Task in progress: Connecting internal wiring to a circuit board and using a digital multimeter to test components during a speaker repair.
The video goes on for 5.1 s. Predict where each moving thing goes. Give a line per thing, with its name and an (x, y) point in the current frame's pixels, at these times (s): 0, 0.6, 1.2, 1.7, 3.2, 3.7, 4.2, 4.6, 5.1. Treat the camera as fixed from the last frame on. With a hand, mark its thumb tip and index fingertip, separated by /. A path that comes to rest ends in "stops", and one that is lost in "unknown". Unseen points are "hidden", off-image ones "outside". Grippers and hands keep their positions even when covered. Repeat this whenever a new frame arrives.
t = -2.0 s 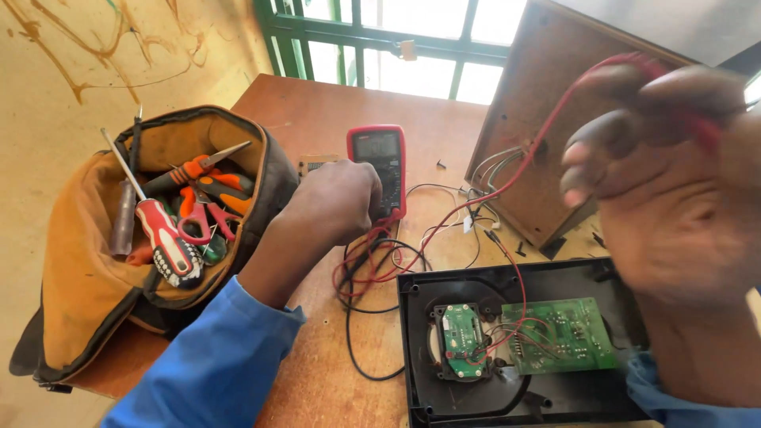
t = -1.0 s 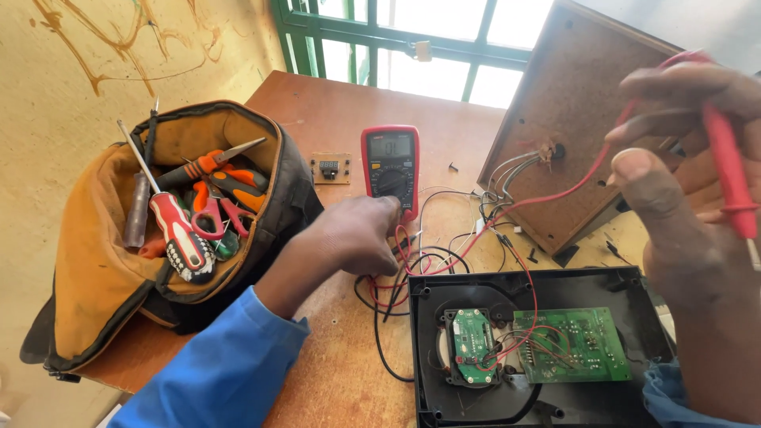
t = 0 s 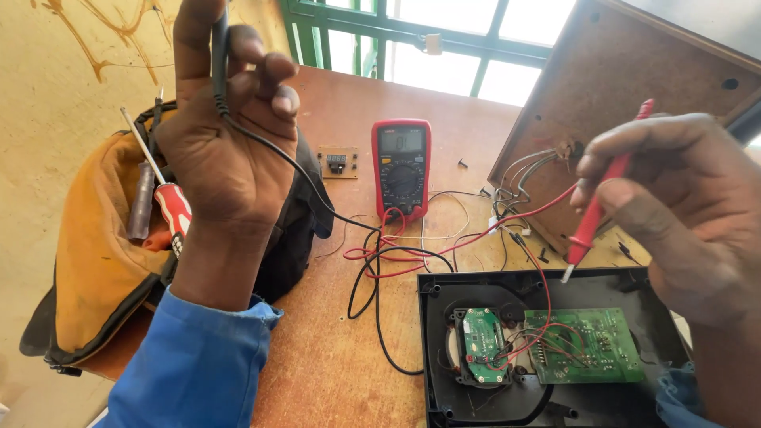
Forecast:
red multimeter probe: (604, 196) (696, 345) (596, 299) (577, 285) (500, 354) (560, 295) (512, 331) (688, 229) (681, 316)
black multimeter probe: (220, 53) (445, 235) (464, 262) (435, 222) (444, 231) (435, 224) (448, 232) (474, 326) (502, 350)
small audio player module with black face and green back: (482, 346) (482, 346) (482, 346) (482, 346) (481, 372) (529, 334) (477, 355) (471, 316) (471, 316)
left hand: (234, 70)/(213, 3) (484, 242)/(498, 234) (499, 272)/(508, 274) (469, 223)/(485, 223) (476, 232)/(480, 240) (467, 220)/(474, 231) (480, 233)/(494, 219) (527, 342)/(547, 326) (537, 347)/(553, 323)
right hand: (605, 188)/(605, 152) (622, 265)/(612, 212) (606, 291)/(549, 273) (542, 289)/(529, 261) (489, 419)/(476, 354) (563, 378)/(548, 291) (485, 400)/(488, 318) (636, 231)/(627, 224) (656, 273)/(673, 349)

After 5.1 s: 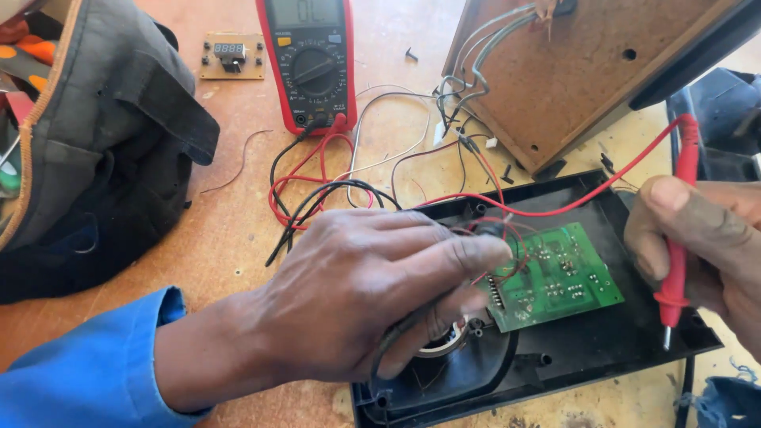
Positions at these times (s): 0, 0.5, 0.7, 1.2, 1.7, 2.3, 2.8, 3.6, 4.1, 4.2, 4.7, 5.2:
red multimeter probe: (679, 238) (611, 239) (622, 236) (654, 222) (692, 274) (648, 255) (644, 256) (636, 257) (632, 255) (632, 254) (661, 241) (654, 221)
black multimeter probe: (428, 308) (436, 308) (433, 317) (412, 302) (495, 343) (492, 321) (491, 322) (493, 320) (499, 316) (499, 317) (437, 281) (457, 278)
left hand: (478, 302)/(506, 262) (471, 297)/(502, 251) (468, 301)/(500, 258) (457, 320)/(482, 269) (478, 361)/(501, 356) (488, 367)/(498, 333) (487, 367)/(494, 336) (481, 362)/(496, 339) (483, 360)/(507, 335) (483, 360)/(507, 337) (468, 315)/(489, 291) (483, 305)/(491, 278)
right hand: (655, 182)/(659, 279) (527, 284)/(529, 249) (535, 270)/(538, 259) (571, 232)/(562, 214) (698, 226)/(627, 241) (585, 273)/(581, 284) (582, 274)/(577, 288) (571, 278)/(570, 294) (573, 266)/(571, 288) (576, 265)/(573, 287) (589, 258)/(584, 275) (584, 247)/(578, 262)

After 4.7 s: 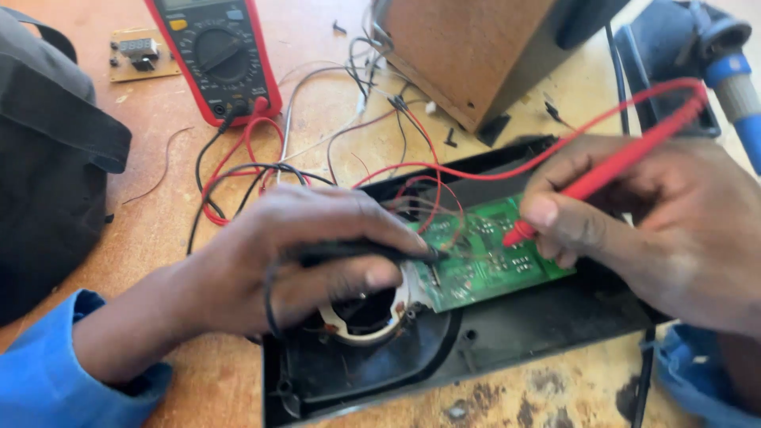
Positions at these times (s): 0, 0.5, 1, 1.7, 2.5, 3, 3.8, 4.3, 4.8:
red multimeter probe: (601, 176) (589, 156) (645, 131) (606, 153) (607, 158) (599, 172) (596, 172) (583, 175) (585, 172)
black multimeter probe: (363, 251) (382, 245) (441, 241) (452, 308) (373, 350) (440, 305) (437, 303) (434, 300) (439, 296)
left hand: (393, 281)/(424, 254) (409, 269)/(426, 241) (500, 279)/(482, 257) (503, 320)/(506, 289) (465, 349)/(449, 302) (476, 314)/(486, 274) (470, 315)/(481, 278) (471, 312)/(489, 270) (470, 307)/(489, 269)
right hand: (531, 205)/(533, 225) (522, 194)/(523, 211) (571, 160)/(569, 205) (537, 182)/(542, 204) (545, 179)/(548, 202) (538, 191)/(545, 215) (536, 190)/(542, 217) (533, 194)/(537, 211) (537, 191)/(537, 211)

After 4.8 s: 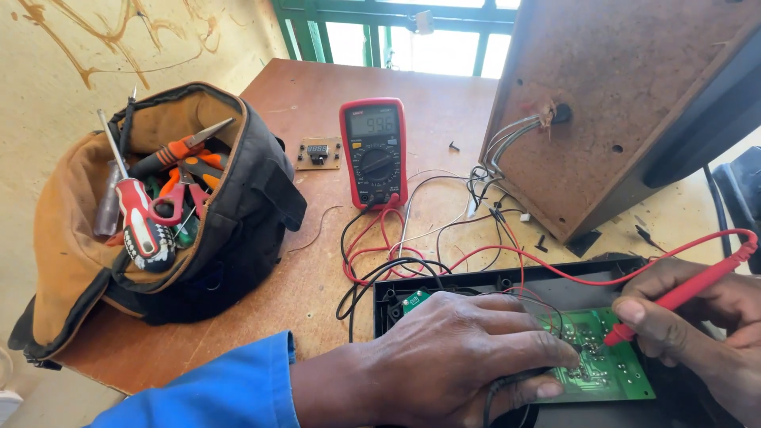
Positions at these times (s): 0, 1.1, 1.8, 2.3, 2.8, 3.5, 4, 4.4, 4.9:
black multimeter probe: (529, 373) (539, 365) (529, 338) (530, 339) (537, 328) (537, 331) (537, 332) (534, 333) (548, 356)
left hand: (556, 386)/(574, 361) (565, 385)/(582, 356) (553, 363)/(576, 344) (554, 362)/(577, 345) (558, 347)/(575, 337) (562, 352)/(579, 340) (560, 353)/(575, 340) (559, 356)/(576, 340) (575, 380)/(589, 354)
right hand: (625, 306)/(626, 325) (621, 303)/(631, 330) (624, 302)/(637, 338) (619, 301)/(633, 336) (614, 301)/(615, 325) (617, 303)/(618, 324) (616, 304)/(618, 327) (617, 303)/(622, 332) (621, 298)/(622, 326)

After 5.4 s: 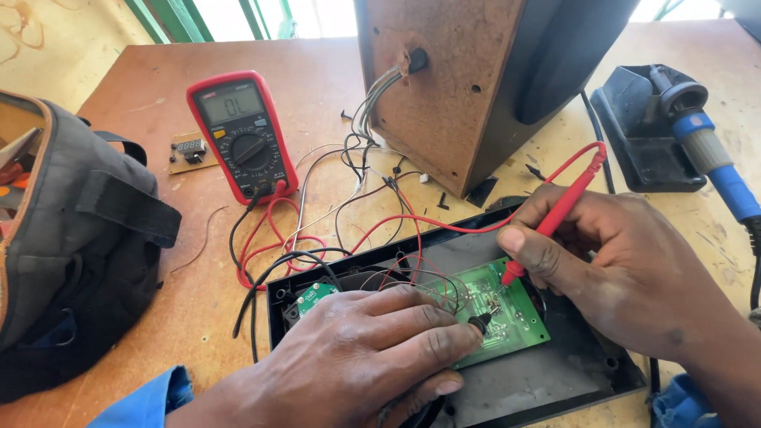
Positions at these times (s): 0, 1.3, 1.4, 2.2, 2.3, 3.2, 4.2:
red multimeter probe: (552, 220) (559, 232) (566, 229) (585, 271) (583, 269) (591, 240) (584, 235)
black multimeter probe: (470, 329) (466, 337) (462, 340) (447, 327) (447, 328) (439, 337) (461, 332)
left hand: (462, 378)/(477, 336) (454, 386)/(472, 346) (447, 387)/(467, 348) (419, 348)/(448, 348) (430, 348)/(453, 347) (413, 355)/(449, 349) (433, 372)/(472, 349)
right hand: (504, 237)/(509, 258) (515, 242)/(529, 273) (515, 239)/(532, 272) (557, 238)/(612, 288) (553, 237)/(607, 289) (542, 246)/(561, 268) (536, 255)/(553, 270)

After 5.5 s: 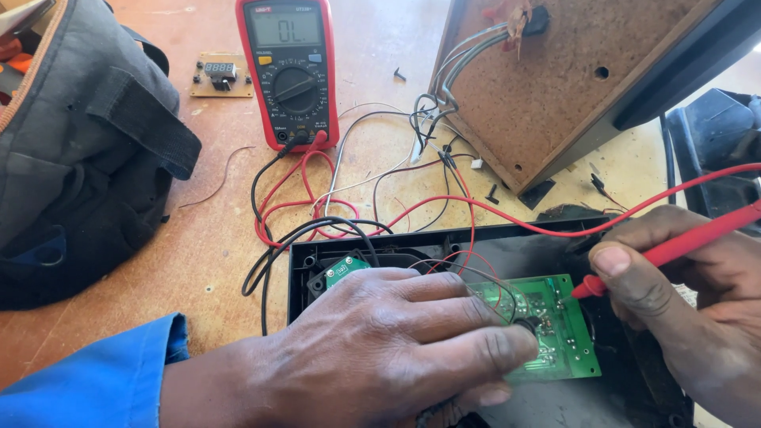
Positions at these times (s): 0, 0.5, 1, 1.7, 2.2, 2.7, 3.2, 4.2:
red multimeter probe: (666, 251) (670, 232) (733, 233) (751, 191) (750, 198) (683, 234) (649, 242) (670, 271)
black multimeter probe: (521, 328) (508, 373) (474, 335) (486, 91) (484, 102) (463, 320) (477, 373) (498, 355)
black speaker panel with green circuit board: (487, 331) (487, 331) (532, 337) (483, 214) (479, 224) (515, 334) (474, 332) (474, 332)
left hand: (508, 386)/(530, 347) (482, 426)/outside outside/(509, 386) (464, 193)/(496, 136) (463, 203)/(497, 146) outside/(501, 380) outside/(503, 404) (501, 418)/(488, 407)
right hand: (603, 256)/(604, 271) (616, 237)/(596, 263) (715, 231)/(630, 264) outside/(660, 185) outside/(653, 201) (693, 215)/(598, 253) (603, 254)/(583, 268) (681, 238)/(643, 258)

